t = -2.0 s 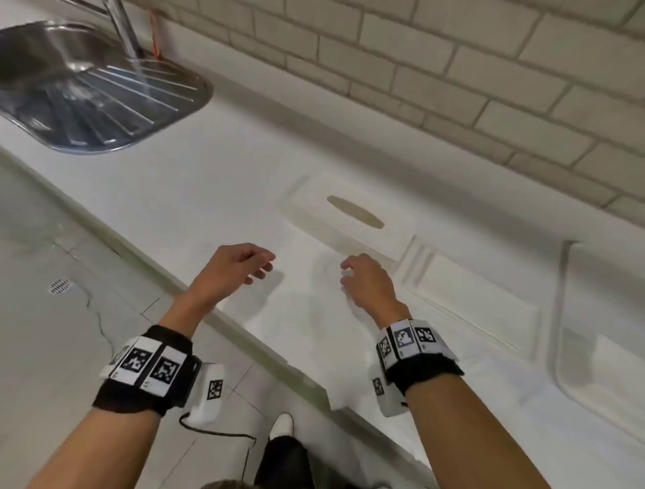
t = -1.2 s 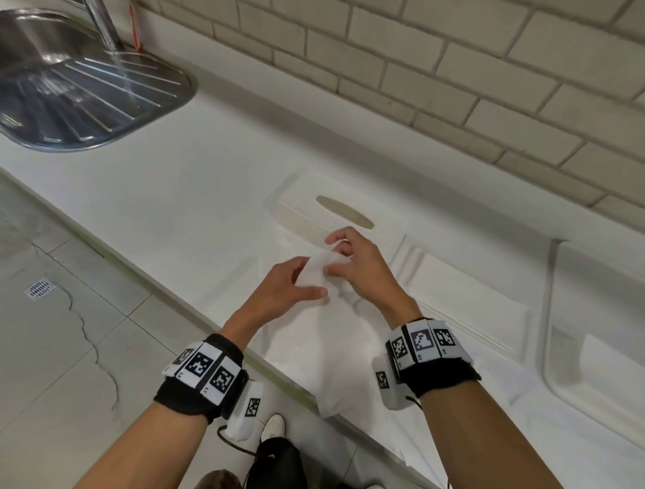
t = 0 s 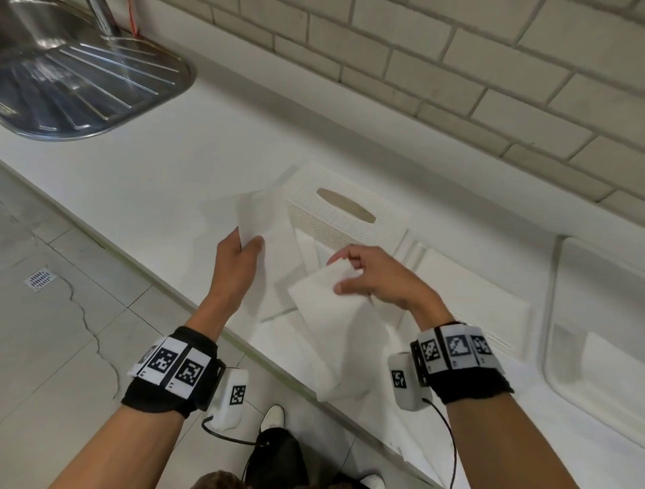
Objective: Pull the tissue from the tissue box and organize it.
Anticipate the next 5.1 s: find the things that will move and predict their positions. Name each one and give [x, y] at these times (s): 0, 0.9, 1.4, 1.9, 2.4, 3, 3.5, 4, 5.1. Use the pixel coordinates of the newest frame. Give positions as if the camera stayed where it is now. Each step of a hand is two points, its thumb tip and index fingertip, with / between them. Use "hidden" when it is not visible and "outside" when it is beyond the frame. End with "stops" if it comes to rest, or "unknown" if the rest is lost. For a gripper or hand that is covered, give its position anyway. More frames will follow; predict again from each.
stack of white tissues: [272, 252] [265, 280] [296, 237] [260, 260] [269, 259] [315, 251] [329, 236] [329, 240] [344, 262]
left hand: [257, 239]/[266, 228] [258, 254]/[264, 257] [251, 212]/[261, 224] [249, 235]/[251, 233] [257, 235]/[261, 231] [312, 223]/[316, 219] [322, 244]/[319, 223] [319, 239]/[317, 218] [327, 254]/[328, 245]
right hand: [335, 291]/[328, 266] [320, 277]/[330, 263] [311, 229]/[311, 215] [290, 278]/[313, 262] [344, 249]/[367, 211] [330, 238]/[370, 202] [337, 248]/[342, 229] [336, 247]/[341, 230] [372, 239]/[371, 240]

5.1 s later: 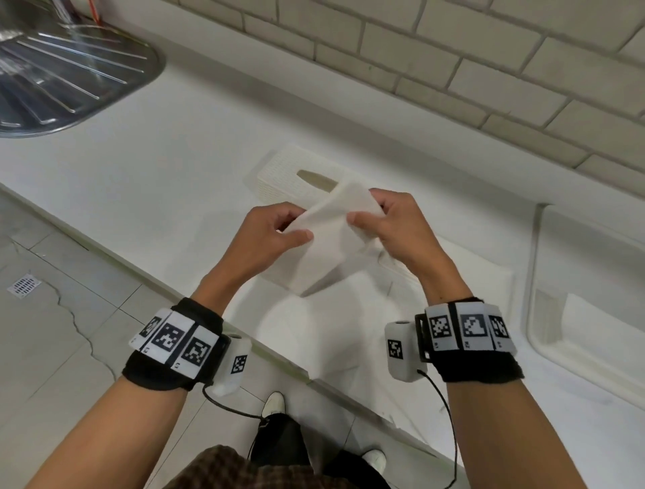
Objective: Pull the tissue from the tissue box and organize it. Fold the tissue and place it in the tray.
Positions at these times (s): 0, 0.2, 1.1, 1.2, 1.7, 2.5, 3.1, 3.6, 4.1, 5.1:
stack of white tissues: [324, 238] [325, 223] [298, 253] [298, 252] [399, 227] [455, 262] [457, 269] stops
stack of white tissues: hidden hidden hidden hidden hidden hidden hidden [354, 294] [316, 271] [375, 271]
left hand: [308, 232]/[309, 223] [284, 234]/[280, 214] [257, 265]/[261, 241] [256, 265]/[260, 239] [351, 218]/[355, 208] [423, 242]/[416, 227] [395, 223]/[395, 206] [341, 264]/[342, 250] [318, 248]/[318, 250] [382, 241]/[385, 244]
right hand: [351, 213]/[350, 214] [367, 220]/[369, 206] [341, 261]/[337, 249] [342, 259]/[338, 248] [455, 240]/[457, 228] [502, 284]/[505, 276] [413, 280]/[415, 270] [366, 283]/[375, 274] [357, 299]/[361, 260] [394, 253]/[395, 251]

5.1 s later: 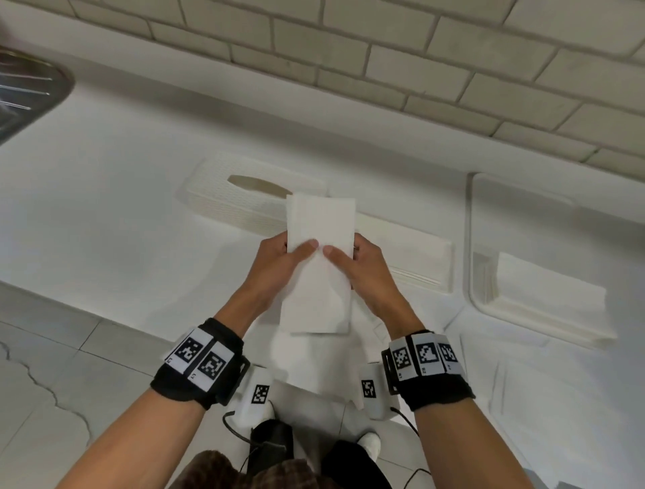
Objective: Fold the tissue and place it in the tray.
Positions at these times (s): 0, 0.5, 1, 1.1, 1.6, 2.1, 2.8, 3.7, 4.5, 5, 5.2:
stack of white tissues: [319, 264] [299, 260] [333, 264] [337, 264] [297, 248] [297, 254] [368, 257] [355, 269] [342, 268] [329, 279] [331, 274]
left hand: [312, 234]/[317, 236] [292, 244]/[299, 242] [314, 236]/[328, 231] [325, 233]/[341, 233] [289, 232]/[291, 225] [287, 241]/[290, 233] [364, 251]/[366, 237] [347, 267]/[350, 246] [305, 264]/[307, 254] [295, 278]/[297, 262] [294, 276]/[295, 258]
right hand: [327, 244]/[330, 242] [362, 306]/[371, 286] [358, 242]/[361, 238] [363, 230]/[366, 228] [363, 355]/[346, 304] [350, 305]/[352, 300] [369, 267]/[393, 236] [372, 260]/[379, 242] [372, 278]/[373, 267] [364, 289]/[362, 277] [366, 284]/[364, 272]

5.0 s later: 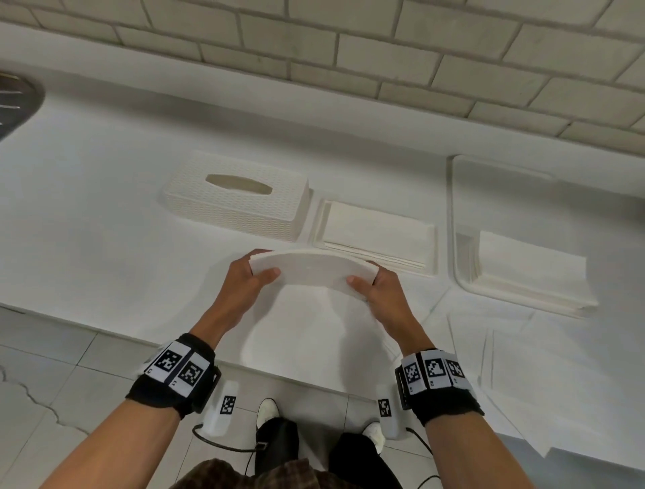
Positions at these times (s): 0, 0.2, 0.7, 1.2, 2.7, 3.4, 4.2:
stack of white tissues: [313, 269] [315, 263] [324, 267] [405, 209] [447, 239] stops
stack of white tissues: hidden hidden hidden hidden [394, 285] [364, 266] [398, 265]
left hand: [279, 271]/[280, 255] [278, 269]/[277, 251] [277, 264]/[278, 250] [350, 207]/[346, 199] [397, 285]/[398, 267] [358, 253]/[358, 242] [377, 234]/[389, 232]
right hand: [348, 276]/[345, 265] [349, 271]/[347, 260] [364, 271]/[362, 261] [435, 218]/[449, 204] [408, 264]/[416, 266] [401, 334]/[402, 320] [422, 259]/[436, 253]

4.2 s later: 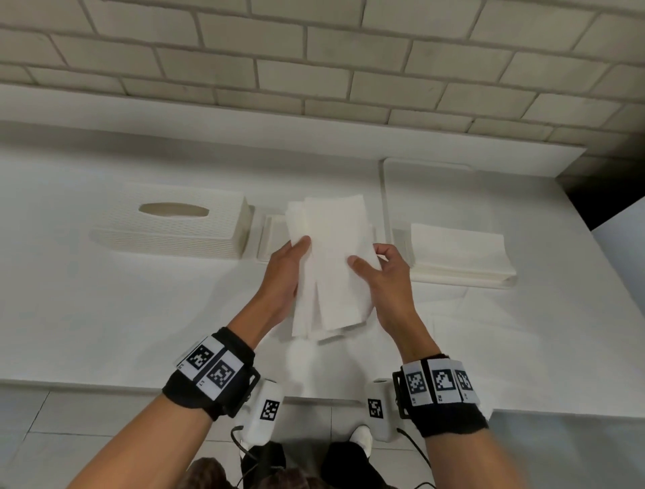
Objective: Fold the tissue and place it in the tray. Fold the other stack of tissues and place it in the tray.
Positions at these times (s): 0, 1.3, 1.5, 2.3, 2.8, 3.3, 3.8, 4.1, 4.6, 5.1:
stack of white tissues: [331, 265] [326, 262] [327, 263] [330, 257] [319, 283] [319, 284] [323, 235] [322, 227] [321, 236] [338, 239]
left hand: [307, 240]/[319, 236] [321, 266]/[312, 239] [316, 264]/[313, 242] [298, 258]/[297, 242] [288, 283]/[290, 266] [279, 287]/[282, 269] [282, 232]/[283, 226] [281, 225]/[282, 218] [283, 234]/[275, 221] [341, 223]/[344, 211]
right hand: [350, 257]/[363, 249] [330, 266]/[332, 247] [335, 263]/[333, 245] [367, 244]/[364, 238] [356, 293]/[350, 278] [361, 294]/[351, 282] [367, 238]/[375, 222] [363, 226]/[368, 212] [361, 242]/[367, 231] [414, 250]/[420, 239]

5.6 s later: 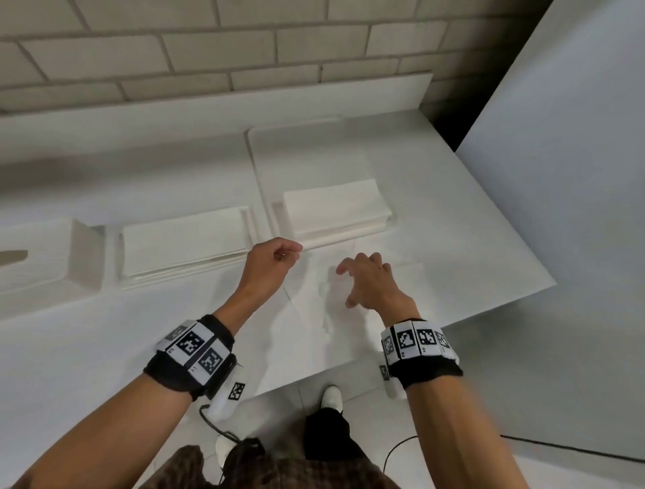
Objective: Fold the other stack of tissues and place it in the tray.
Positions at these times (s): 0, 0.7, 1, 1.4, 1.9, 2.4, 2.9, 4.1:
stack of white tissues: [348, 308] [325, 276] [291, 265] [288, 269] [327, 263] [298, 268] [282, 266] [277, 247]
left hand: [295, 254]/[302, 249] [326, 256]/[329, 250] [289, 258]/[290, 246] [280, 253]/[286, 246] [298, 230]/[310, 224] [288, 255]/[288, 246] [272, 253]/[274, 240] [258, 229]/[264, 220]
right hand: [348, 304]/[340, 271] [331, 231]/[338, 231] [385, 270]/[405, 247] [390, 265]/[396, 255] [352, 226]/[357, 220] [365, 260]/[398, 254] [370, 280]/[389, 274] [303, 213]/[329, 197]

